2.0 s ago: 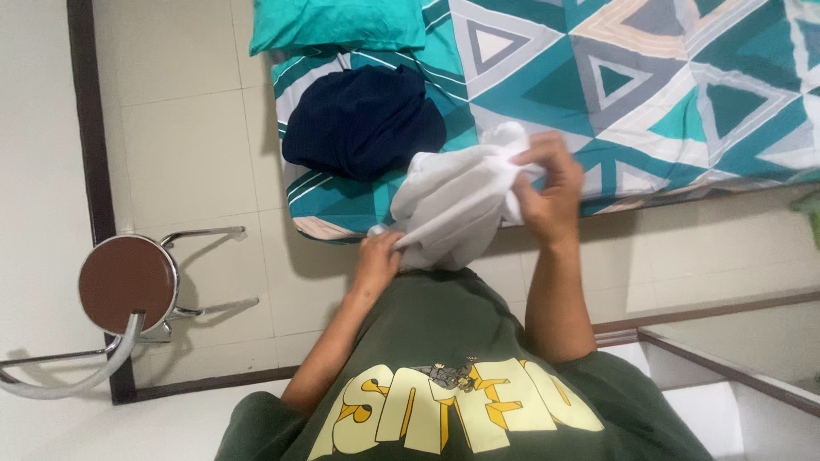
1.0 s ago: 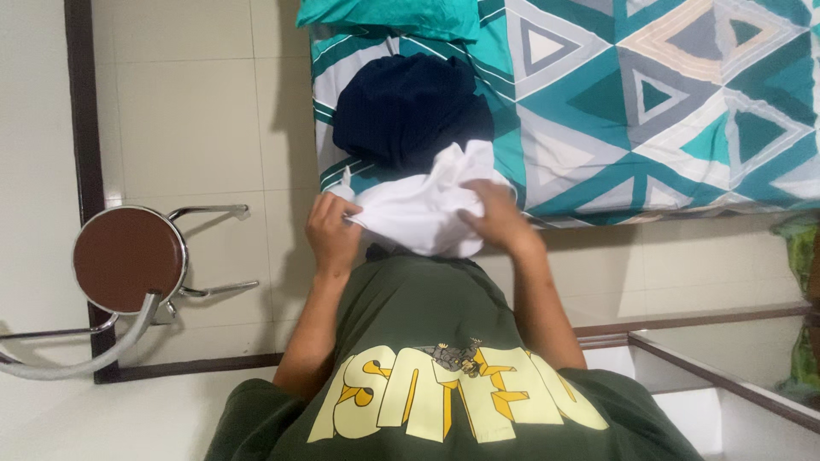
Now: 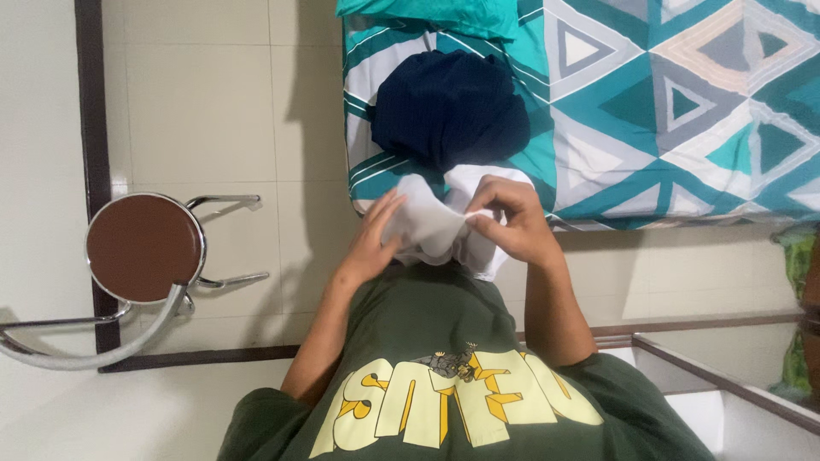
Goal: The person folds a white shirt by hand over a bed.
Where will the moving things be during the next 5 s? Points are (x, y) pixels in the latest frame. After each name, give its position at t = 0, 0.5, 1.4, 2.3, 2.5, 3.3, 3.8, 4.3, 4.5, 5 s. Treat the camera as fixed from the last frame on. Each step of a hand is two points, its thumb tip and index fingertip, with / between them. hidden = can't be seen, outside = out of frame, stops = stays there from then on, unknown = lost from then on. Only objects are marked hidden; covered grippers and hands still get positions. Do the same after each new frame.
white shirt: (448, 220) (473, 214) (428, 225) (511, 81) (492, 114) (449, 199) (443, 198) (442, 191) (434, 194) (467, 161)
left hand: (409, 243)/(407, 200) (399, 222)/(402, 210) (346, 236)/(354, 217) (321, 44)/(328, 37) (344, 105)/(350, 52) (363, 231)/(357, 214) (374, 225)/(366, 218) (398, 227)/(387, 228) (359, 231)/(348, 231) (372, 192)/(355, 180)
right hand: (472, 217)/(477, 215) (533, 198)/(526, 194) (493, 213)/(492, 218) outside (635, 75)/(649, 92) (458, 259)/(461, 259) (440, 226)/(450, 196) (451, 178)/(459, 162) (481, 151)/(476, 151) (546, 162)/(520, 132)

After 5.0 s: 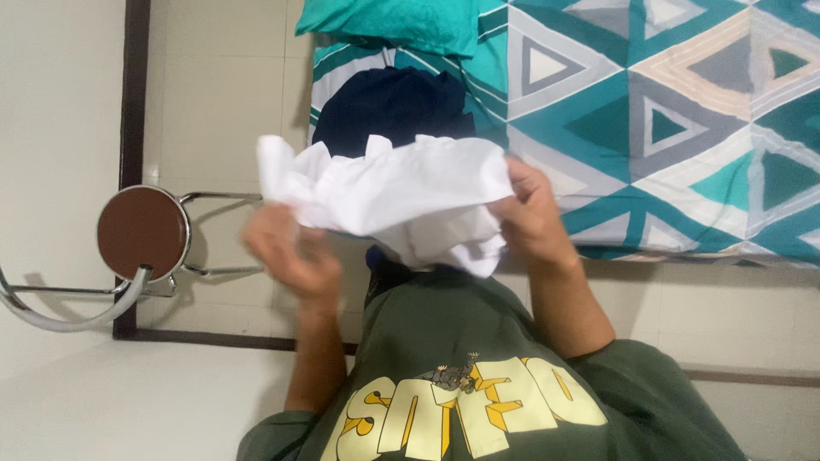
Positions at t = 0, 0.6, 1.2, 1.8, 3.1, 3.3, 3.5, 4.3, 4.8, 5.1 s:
white shirt: (410, 199) (441, 226) (425, 235) (421, 241) (480, 173) (475, 147) (463, 153) (456, 186) (455, 194) (457, 193)
left hand: (314, 224)/(299, 211) (412, 260)/(413, 251) (395, 261)/(389, 257) (367, 244)/(355, 243) (346, 187)/(350, 172) (320, 157)/(323, 143) (328, 169)/(326, 164) (410, 226)/(407, 226) (410, 247)/(412, 242) (403, 263)/(405, 233)
right hand: (489, 205)/(466, 172) (480, 198)/(506, 212) (437, 250)/(426, 232) (441, 235)/(439, 228) (604, 81)/(614, 82) (626, 51)/(633, 42) (612, 104)/(622, 97) (454, 239)/(443, 204) (477, 202)/(476, 190) (473, 196)/(472, 190)

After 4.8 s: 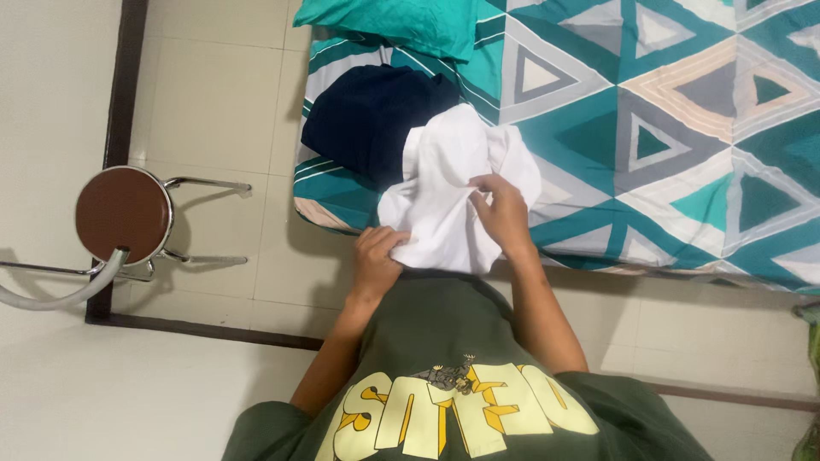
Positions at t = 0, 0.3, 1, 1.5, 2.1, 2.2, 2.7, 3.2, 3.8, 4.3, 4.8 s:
white shirt: (451, 190) (452, 189) (455, 194) (431, 210) (434, 202) (436, 196) (440, 193) (437, 208) (439, 228) (413, 226) (421, 226)
left hand: (403, 241)/(405, 236) (394, 257)/(398, 226) (392, 238)/(390, 238) (363, 242)/(365, 230) (307, 214)/(310, 203) (303, 205)/(302, 192) (300, 195)/(296, 198) (346, 213)/(289, 189) (400, 237)/(404, 223) (352, 225)/(350, 216) (388, 235)/(398, 230)
right hand: (472, 199)/(472, 187) (469, 192)/(468, 185) (434, 216)/(430, 199) (459, 230)/(458, 221) (550, 177)/(549, 168) (565, 172)/(569, 165) (574, 173)/(579, 172) (506, 202)/(516, 201) (470, 237)/(480, 230) (463, 265)/(453, 240) (421, 250)/(411, 220)

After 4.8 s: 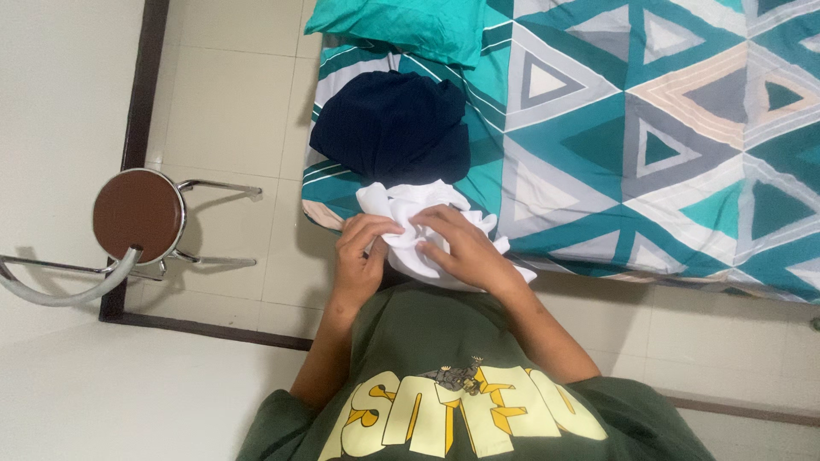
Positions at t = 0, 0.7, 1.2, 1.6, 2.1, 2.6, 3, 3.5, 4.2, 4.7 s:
white shirt: (423, 224) (429, 230) (444, 231) (443, 222) (426, 224) (437, 214) (436, 207) (415, 204) (408, 213) (421, 219)
left hand: (390, 233)/(401, 228) (400, 236)/(400, 223) (407, 244)/(404, 237) (360, 224)/(362, 210) (361, 221)/(361, 215) (370, 223)/(364, 235) (382, 215)/(381, 217) (320, 184)/(336, 180) (326, 212)/(305, 203) (376, 225)/(369, 224)
right hand: (423, 248)/(414, 219) (445, 216)/(449, 219) (483, 195)/(485, 198) (514, 172)/(519, 176) (466, 181)/(474, 170) (409, 259)/(399, 258) (419, 234)/(433, 233) (440, 249)/(446, 249) (477, 212)/(481, 223) (480, 204)/(470, 211)

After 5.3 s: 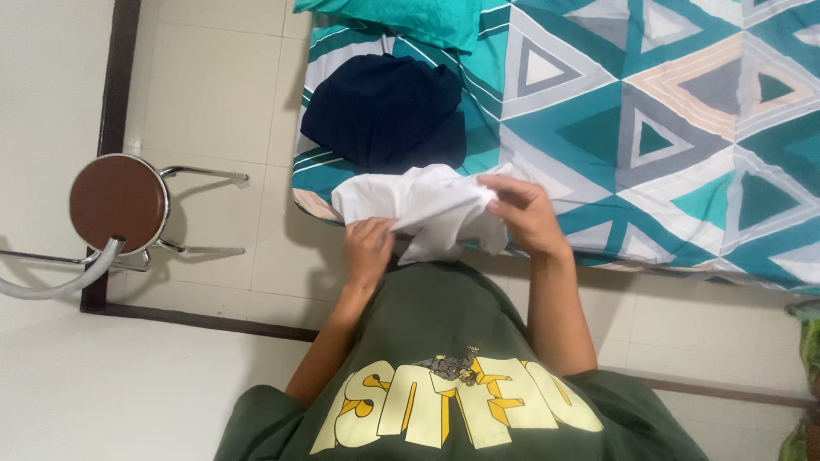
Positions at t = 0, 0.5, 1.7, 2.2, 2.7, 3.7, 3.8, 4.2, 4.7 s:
left hand: (392, 232)/(396, 221) (406, 238)/(398, 238) (377, 235)/(369, 230) (374, 224)/(358, 219) (375, 213)/(358, 213) (418, 239)/(419, 235) (417, 240)/(422, 236) (426, 246)/(426, 242) (407, 237)/(409, 238)
right hand: (488, 209)/(479, 184) (481, 198)/(488, 191) (493, 196)/(484, 186) (493, 193)/(497, 184) (490, 194)/(498, 192) (420, 247)/(428, 245) (416, 250)/(423, 248) (465, 209)/(473, 211) (454, 245)/(451, 239)

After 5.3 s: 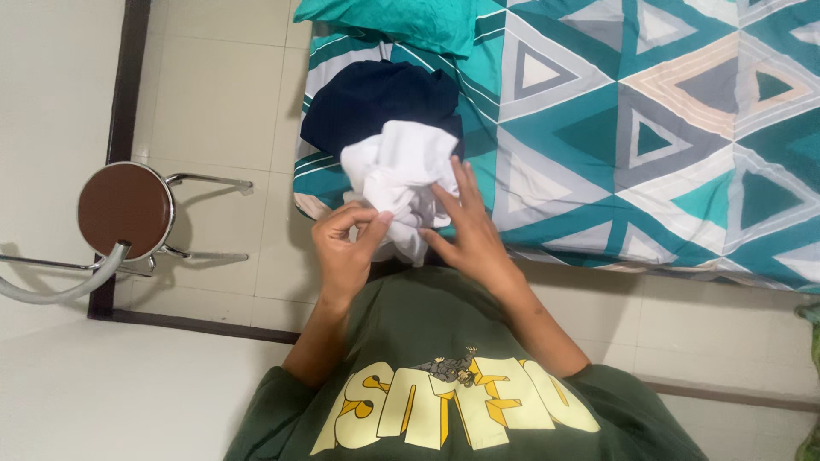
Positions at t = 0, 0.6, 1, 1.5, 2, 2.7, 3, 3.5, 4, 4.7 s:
white shirt: (400, 186) (401, 204) (401, 201) (439, 207) (435, 210) (441, 205) (414, 216) (427, 208) (430, 217) (441, 223)
left hand: (389, 217)/(386, 222) (372, 225)/(370, 227) (327, 202)/(329, 208) (378, 197)/(375, 179) (434, 261)/(427, 214) (383, 235)/(388, 220) (399, 241)/(396, 231) (416, 250)/(411, 245) (401, 230)/(396, 230) (400, 247)/(409, 232)
right hand: (420, 233)/(428, 189) (439, 221)/(435, 202) (488, 211)/(490, 208) (513, 224)/(514, 223) (473, 235)/(473, 235) (527, 180)/(530, 176) (492, 219)/(486, 199) (425, 246)/(419, 227) (440, 240)/(438, 223) (499, 227)/(494, 213)

